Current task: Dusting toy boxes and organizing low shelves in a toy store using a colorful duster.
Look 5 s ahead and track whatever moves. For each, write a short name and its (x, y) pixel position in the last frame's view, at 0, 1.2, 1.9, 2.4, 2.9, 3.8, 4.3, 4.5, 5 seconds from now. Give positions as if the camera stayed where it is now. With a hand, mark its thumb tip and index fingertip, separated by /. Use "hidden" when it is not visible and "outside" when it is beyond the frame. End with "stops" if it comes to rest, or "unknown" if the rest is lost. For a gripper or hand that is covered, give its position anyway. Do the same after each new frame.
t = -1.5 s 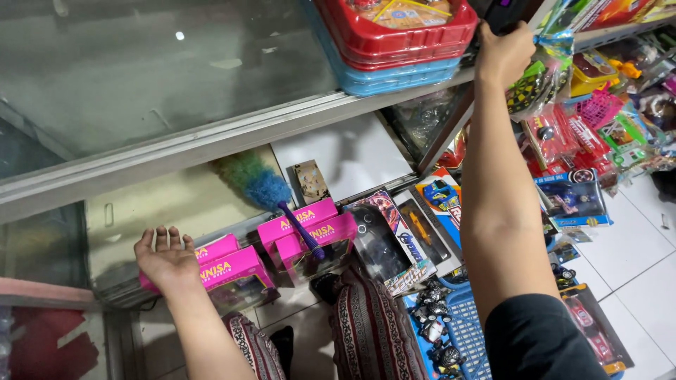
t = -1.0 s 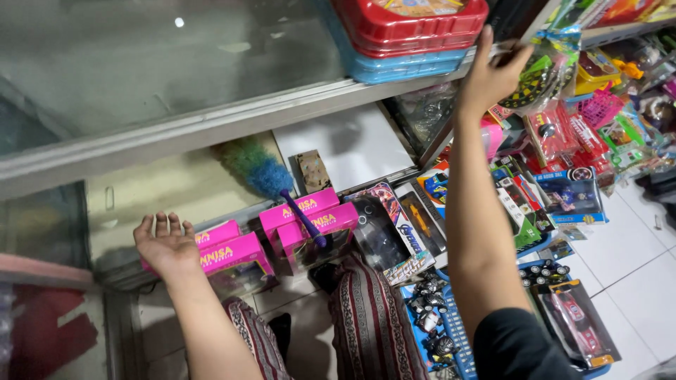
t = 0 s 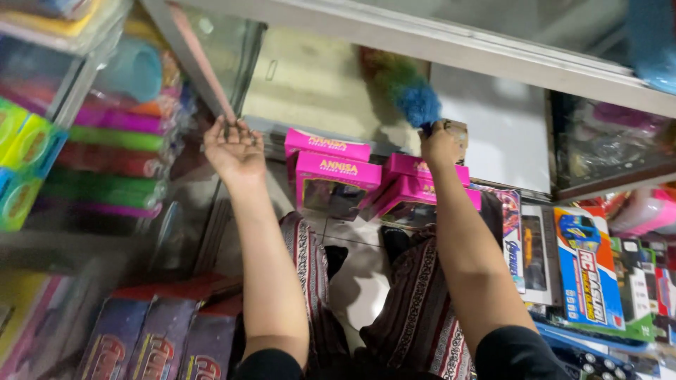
rainbow feather duster: (412, 97) (410, 113) (424, 141) (429, 157) (424, 162) (498, 151) (534, 159) (542, 158) (556, 173)
Aultraman action figure box: (213, 343) (213, 343) (213, 343) outside outside hidden hidden hidden (274, 224)
left hand: (218, 123)/(222, 121) (262, 133)/(262, 129) (238, 301)/(219, 289) (280, 352)/(254, 316) outside/(235, 344) unknown
right hand: (417, 133)/(430, 131) (452, 147)/(455, 147) (420, 141)/(421, 147) (419, 158)/(421, 165) (419, 172)/(419, 176) (494, 182)/(493, 182) (512, 195)/(529, 190) (494, 185)/(516, 169) (373, 180)/(381, 145)

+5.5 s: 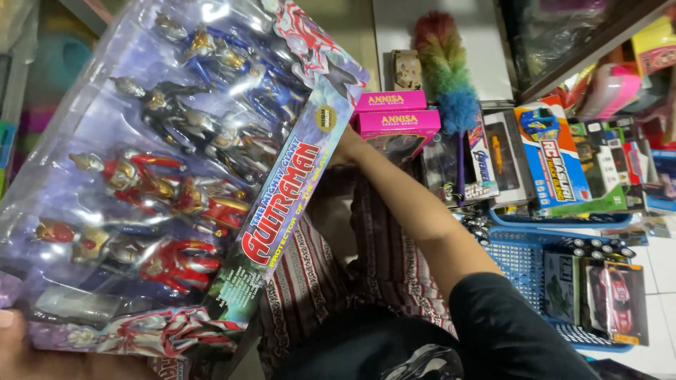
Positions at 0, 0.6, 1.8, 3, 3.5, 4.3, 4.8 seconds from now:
rainbow feather duster: (452, 93) (452, 93) (413, 104) (329, 122) (333, 140) (359, 108) (356, 115)
Aultraman action figure box: (185, 179) (276, 172) (302, 187) (280, 167) stops
left hand: (27, 318)/(19, 270) (139, 225)/(110, 208) (192, 196)/(170, 190) (209, 183)/(176, 180) (210, 183)/(176, 181) (211, 188)/(177, 183) (209, 189)/(176, 186)
right hand: (317, 164)/(310, 135) (403, 167)/(406, 125) (455, 163)/(464, 155) (375, 161)/(389, 161) (395, 177)/(408, 168) (405, 155)/(422, 159) (406, 161)/(421, 162)

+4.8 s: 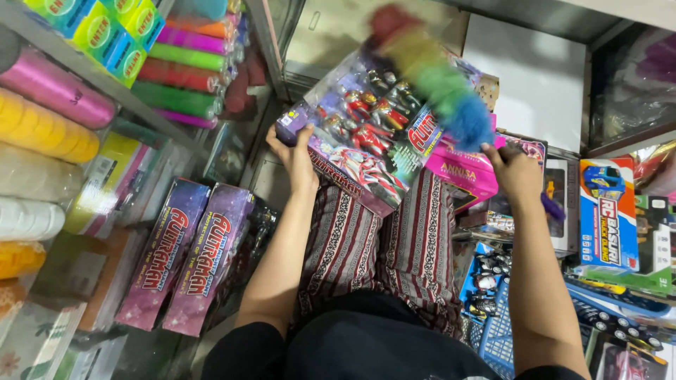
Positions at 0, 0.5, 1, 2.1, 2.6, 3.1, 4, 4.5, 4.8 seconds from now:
rainbow feather duster: (449, 95) (430, 103) (447, 90) (462, 135) (430, 126) (440, 105) (452, 99) (467, 105) (463, 112)
Aultraman action figure box: (378, 116) (377, 114) (375, 112) (373, 117) (365, 116) (363, 116) (358, 115) (343, 60) (338, 65)
left hand: (309, 127)/(280, 120) (308, 126)/(279, 120) (307, 128)/(276, 120) (303, 126)/(278, 123) (300, 124)/(273, 122) (298, 125)/(272, 123) (290, 131)/(268, 127) (305, 48)/(267, 12) (312, 71)/(285, 33)
right hand: (482, 149)/(493, 156) (469, 151)/(483, 161) (476, 144)/(487, 155) (506, 186)/(514, 188) (472, 179)/(484, 186) (474, 162)/(483, 178) (477, 150)/(483, 167) (490, 159)/(484, 180) (486, 163)/(482, 183)

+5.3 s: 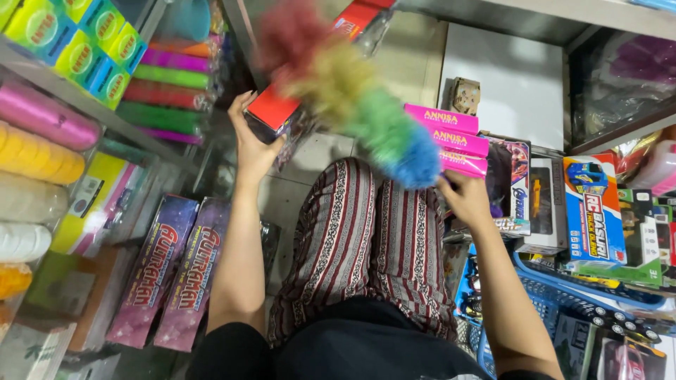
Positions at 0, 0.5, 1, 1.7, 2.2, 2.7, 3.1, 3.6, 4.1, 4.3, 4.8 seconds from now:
rainbow feather duster: (382, 129) (332, 143) (343, 146) (416, 91) (420, 85) (433, 93) (430, 93) (335, 160) (345, 151) (379, 117) (409, 110)
Aultraman action figure box: (317, 74) (321, 63) (324, 66) (332, 72) (325, 75) (330, 75) (323, 75) (314, 61) (306, 66) (289, 91) (297, 89)
left hand: (283, 135)/(243, 99) (283, 135)/(239, 98) (274, 144)/(248, 116) (293, 138)/(256, 101) (283, 139)/(249, 112) (277, 144)/(245, 116) (274, 146)/(241, 122) (285, 133)/(249, 115) (274, 129)/(236, 118) (260, 119)/(234, 118) (227, 117)/(224, 120)
right hand: (436, 180)/(442, 174) (402, 173)/(413, 175) (407, 172)/(420, 174) (425, 149)/(430, 162) (431, 141)/(436, 157) (455, 131)/(459, 156) (452, 134)/(462, 153) (399, 179)/(412, 175) (404, 177)/(417, 178) (410, 168)/(423, 179) (437, 168)/(449, 176)

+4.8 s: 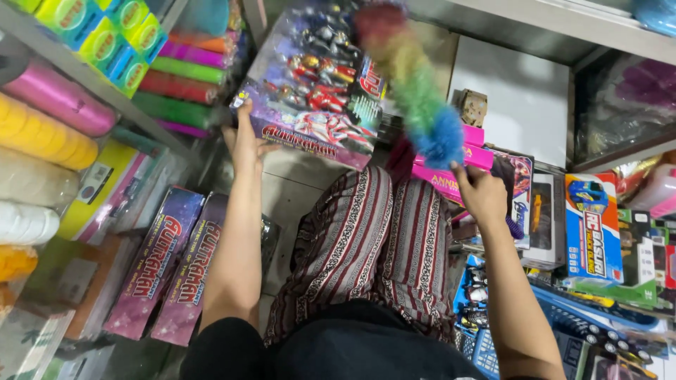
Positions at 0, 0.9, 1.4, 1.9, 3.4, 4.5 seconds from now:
rainbow feather duster: (425, 111) (477, 119) (408, 136) (416, 121) (413, 129) (387, 168)
Aultraman action figure box: (317, 82) (355, 138) (354, 136) (347, 116) (327, 87) (350, 96)
left hand: (247, 104)/(241, 108) (257, 140)/(257, 137) (268, 154)/(285, 153) (265, 162)/(293, 164) (268, 170)/(299, 171) (260, 155)/(289, 156)
right hand: (449, 170)/(460, 179) (482, 171)/(485, 182) (444, 195)/(449, 194) (447, 180)/(451, 182) (444, 182)/(453, 187) (434, 177)/(444, 171)

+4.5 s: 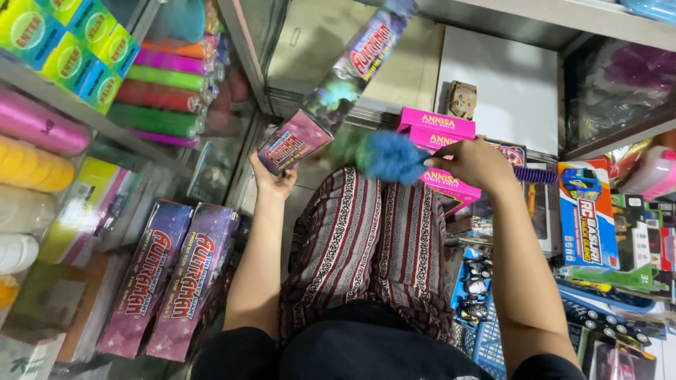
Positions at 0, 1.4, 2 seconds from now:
rainbow feather duster: (380, 156) (422, 121) (474, 111)
Aultraman action figure box: (340, 87) (350, 104) (338, 115)
left hand: (252, 150)/(282, 150) (249, 134)/(275, 135) (247, 138)/(255, 136)
right hand: (428, 163)/(437, 157) (466, 136)/(474, 132) (487, 156)/(491, 154)

